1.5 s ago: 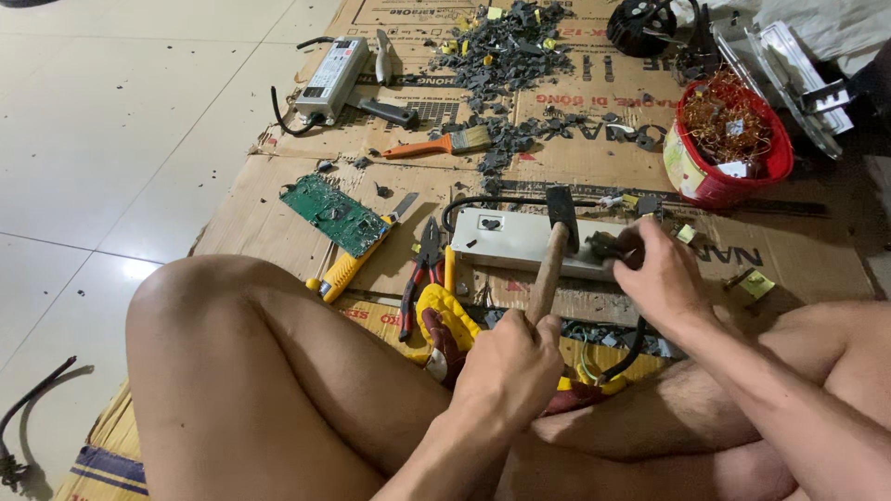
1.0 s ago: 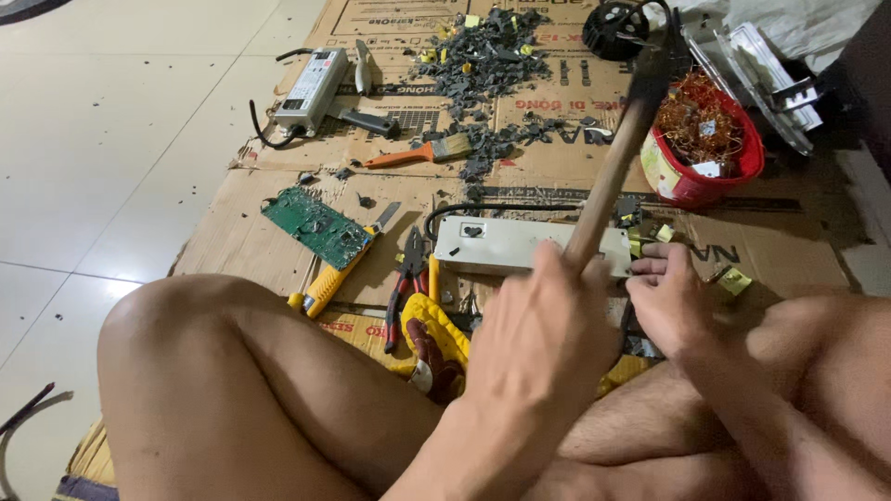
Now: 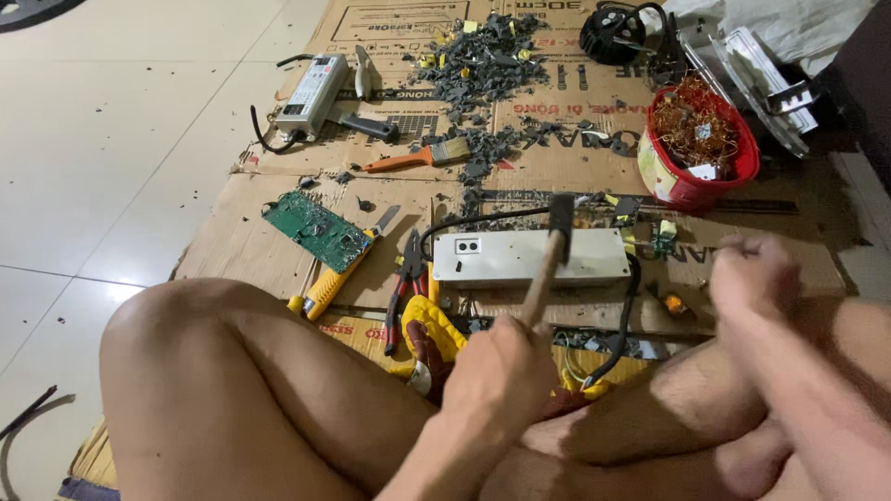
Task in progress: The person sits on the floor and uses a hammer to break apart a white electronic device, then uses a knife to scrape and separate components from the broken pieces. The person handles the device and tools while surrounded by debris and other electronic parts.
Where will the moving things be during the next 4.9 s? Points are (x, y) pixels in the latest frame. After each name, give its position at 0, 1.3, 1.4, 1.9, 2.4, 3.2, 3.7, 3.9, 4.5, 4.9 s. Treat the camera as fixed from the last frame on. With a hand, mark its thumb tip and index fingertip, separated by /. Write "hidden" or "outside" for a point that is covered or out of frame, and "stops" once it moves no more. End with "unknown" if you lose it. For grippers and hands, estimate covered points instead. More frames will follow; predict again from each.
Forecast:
wooden-handled hammer: (543, 278) (444, 233) (442, 234) (437, 239) (425, 257) stops
small copper coil component in grey potting: (672, 302) (562, 251) (560, 250) (559, 257) (541, 270) (553, 280) (555, 286) (556, 294) (560, 304) (552, 316)
left hand: (544, 321)/(530, 352) (439, 272)/(425, 258) (439, 272)/(426, 261) (438, 271)/(427, 248) (544, 281)/(528, 256) (542, 284)/(539, 273) (546, 294)/(547, 297) (547, 293)/(527, 319) (552, 312)/(545, 325) (532, 318)/(527, 340)
right hand: (741, 264)/(720, 247) (571, 271)/(582, 239) (565, 272)/(581, 242) (571, 266)/(575, 256) (551, 296)/(538, 299) (558, 279)/(558, 275) (562, 289)/(564, 279) (566, 298)/(559, 281) (568, 309)/(575, 304) (568, 317)/(575, 316)

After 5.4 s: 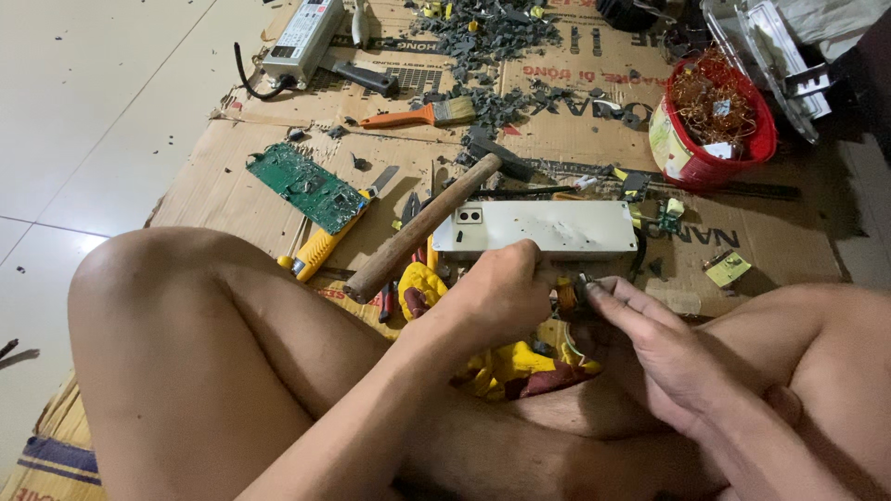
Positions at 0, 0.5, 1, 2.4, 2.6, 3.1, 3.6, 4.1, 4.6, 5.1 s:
small copper coil component in grey potting: (571, 292) (584, 284) (600, 283) (604, 288) (599, 285) (600, 298) (602, 295) (596, 281) (615, 283) (647, 284)
left hand: (544, 277)/(534, 284) (580, 235)/(574, 260) (566, 258)/(573, 275) (551, 262)/(538, 253) (580, 277)/(584, 273) (578, 296)/(568, 300) (570, 291)/(563, 298) (560, 269)/(579, 291) (564, 261)/(582, 281) (524, 254)/(536, 274)
right hand: (589, 292)/(582, 297) (604, 276)/(599, 271) (615, 287)/(593, 278) (611, 307)/(624, 267) (601, 304)/(612, 264) (587, 320)/(593, 278) (588, 312)/(581, 279) (598, 305)/(585, 262) (624, 302)/(621, 259) (669, 288)/(638, 271)

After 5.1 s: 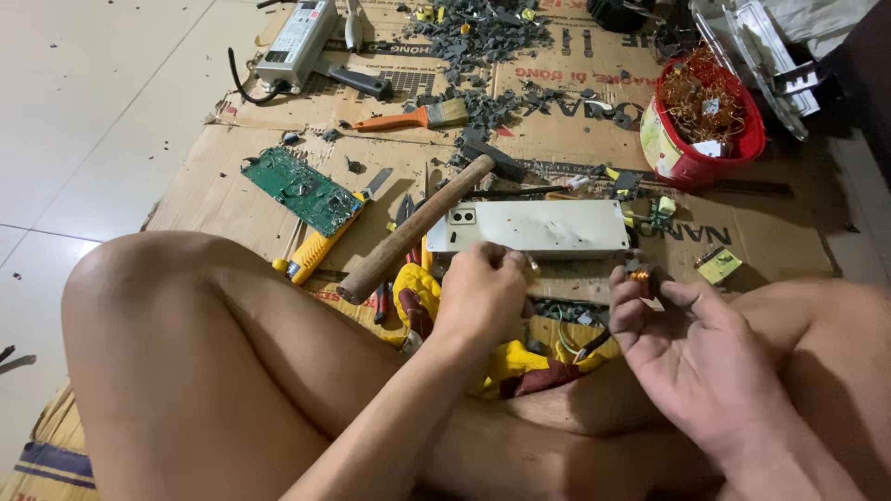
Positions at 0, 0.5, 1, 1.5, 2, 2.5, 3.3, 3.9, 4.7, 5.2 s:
small copper coil component in grey potting: (639, 281) (625, 270) (619, 275) (616, 273) (594, 284) (591, 279) (580, 283) (591, 280) stops
left hand: (517, 252)/(529, 272) (624, 272)/(607, 265) (589, 258)/(581, 287) (608, 264)/(611, 263) (606, 269)/(592, 289) (585, 263)/(592, 276) (563, 266)/(596, 287) (580, 264)/(575, 280) (576, 274)/(583, 279) (575, 274)/(593, 278)
right hand: (660, 285)/(631, 268) (646, 271)/(621, 257) (638, 282)/(620, 259) (633, 273)/(607, 264) (612, 284)/(591, 275) (622, 278)/(605, 273) (606, 285)/(595, 282) (610, 279)/(607, 284) (623, 280)/(625, 291) (609, 276)/(599, 288)

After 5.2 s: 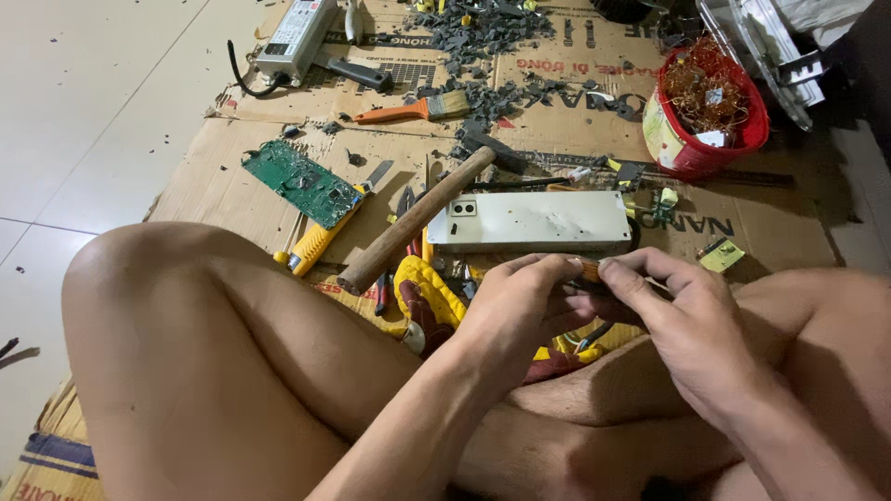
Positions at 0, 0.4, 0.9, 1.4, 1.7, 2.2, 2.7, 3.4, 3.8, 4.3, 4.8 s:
wooden-handled hammer: (426, 212) (426, 212) (426, 212) (404, 191) stops
small copper coil component in grey potting: (589, 273) (584, 264) (587, 270) (612, 274) (622, 271) (621, 268) (621, 269) stops
thin knife with yellow handle: (425, 232) (425, 232) (425, 232) (429, 237) (432, 239) (435, 243) (466, 271) (545, 278) (615, 285) stops
left hand: (572, 263)/(590, 268) (565, 257)/(584, 255) (520, 259)/(488, 250) (421, 248)/(421, 234) (424, 255)/(405, 236) (421, 260)/(414, 242) (441, 264)/(442, 281) (608, 260)/(607, 317) (620, 297)/(614, 258) (621, 301)/(620, 265) (619, 298)/(619, 265)
right hand: (606, 266)/(596, 278) (614, 259)/(600, 255) (597, 267)/(596, 262) (625, 264)/(602, 268) (638, 260)/(625, 273) (640, 263)/(607, 265) (633, 269)/(618, 278) (631, 275)/(623, 272) (628, 270)/(604, 268) (624, 288)/(597, 269) (626, 280)/(600, 269)

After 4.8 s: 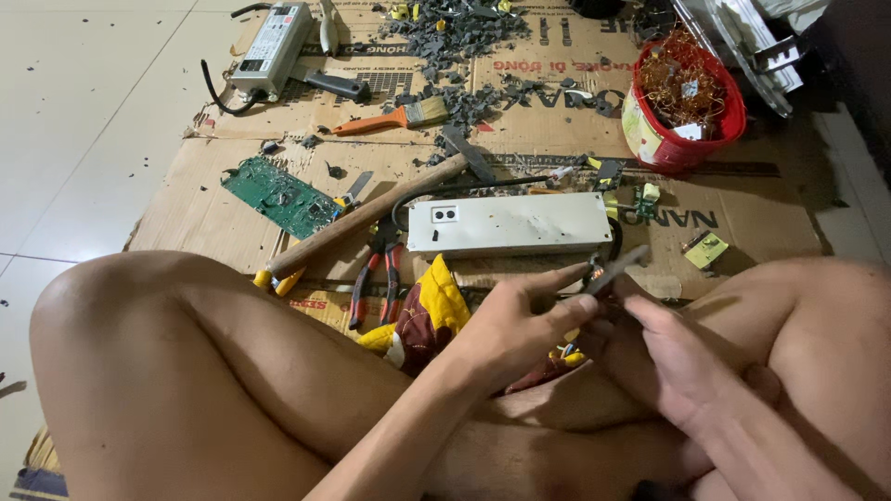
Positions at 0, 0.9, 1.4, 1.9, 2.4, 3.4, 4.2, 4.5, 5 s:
thin knife with yellow handle: (581, 295) (559, 286) (583, 291) (576, 293) (554, 277) (585, 290) stops
left hand: (595, 302)/(597, 267) (566, 276)/(582, 265) (595, 289)/(573, 258) (581, 303)/(588, 270) (563, 277)/(570, 257) (601, 292)/(583, 259) (594, 296)/(589, 271) (602, 292)/(597, 270) (602, 294)/(588, 263)
right hand: (607, 281)/(581, 270) (615, 278)/(596, 277) (611, 291)/(586, 280) (609, 285)/(591, 274) (612, 279)/(595, 278) (610, 287)/(588, 276) (604, 281)/(585, 280) (620, 281)/(593, 277) (615, 272)/(588, 254)

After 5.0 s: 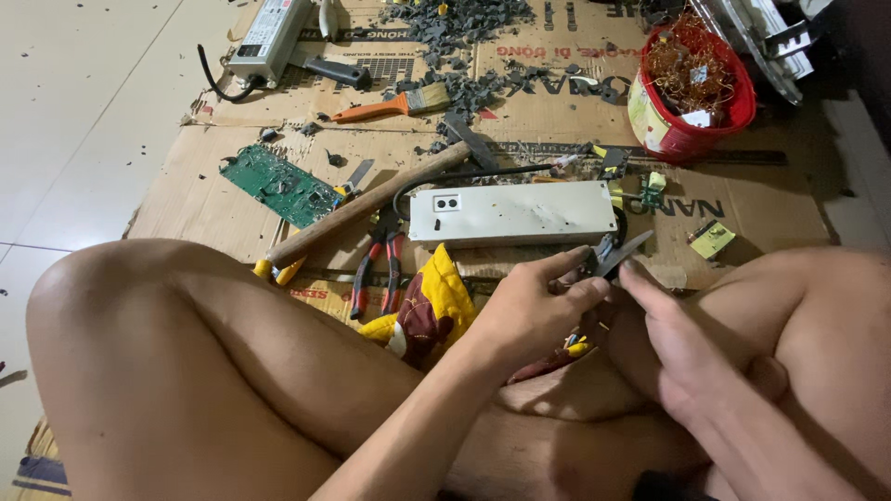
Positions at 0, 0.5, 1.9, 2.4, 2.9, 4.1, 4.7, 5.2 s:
thin knife with yellow handle: (588, 284) (557, 272) (591, 288) (598, 282) (583, 267) (588, 285) (592, 283) (585, 287)
left hand: (607, 284)/(593, 253) (570, 264)/(566, 252) (602, 289)/(602, 257) (613, 282)/(604, 254) (607, 264)/(594, 245) (605, 285)/(590, 260) (607, 280)/(591, 257) (600, 288)/(582, 238)
right hand: (620, 262)/(592, 244) (624, 258)/(582, 258) (618, 273)/(599, 255) (626, 269)/(611, 265) (628, 258)/(602, 243) (611, 268)/(596, 253) stops

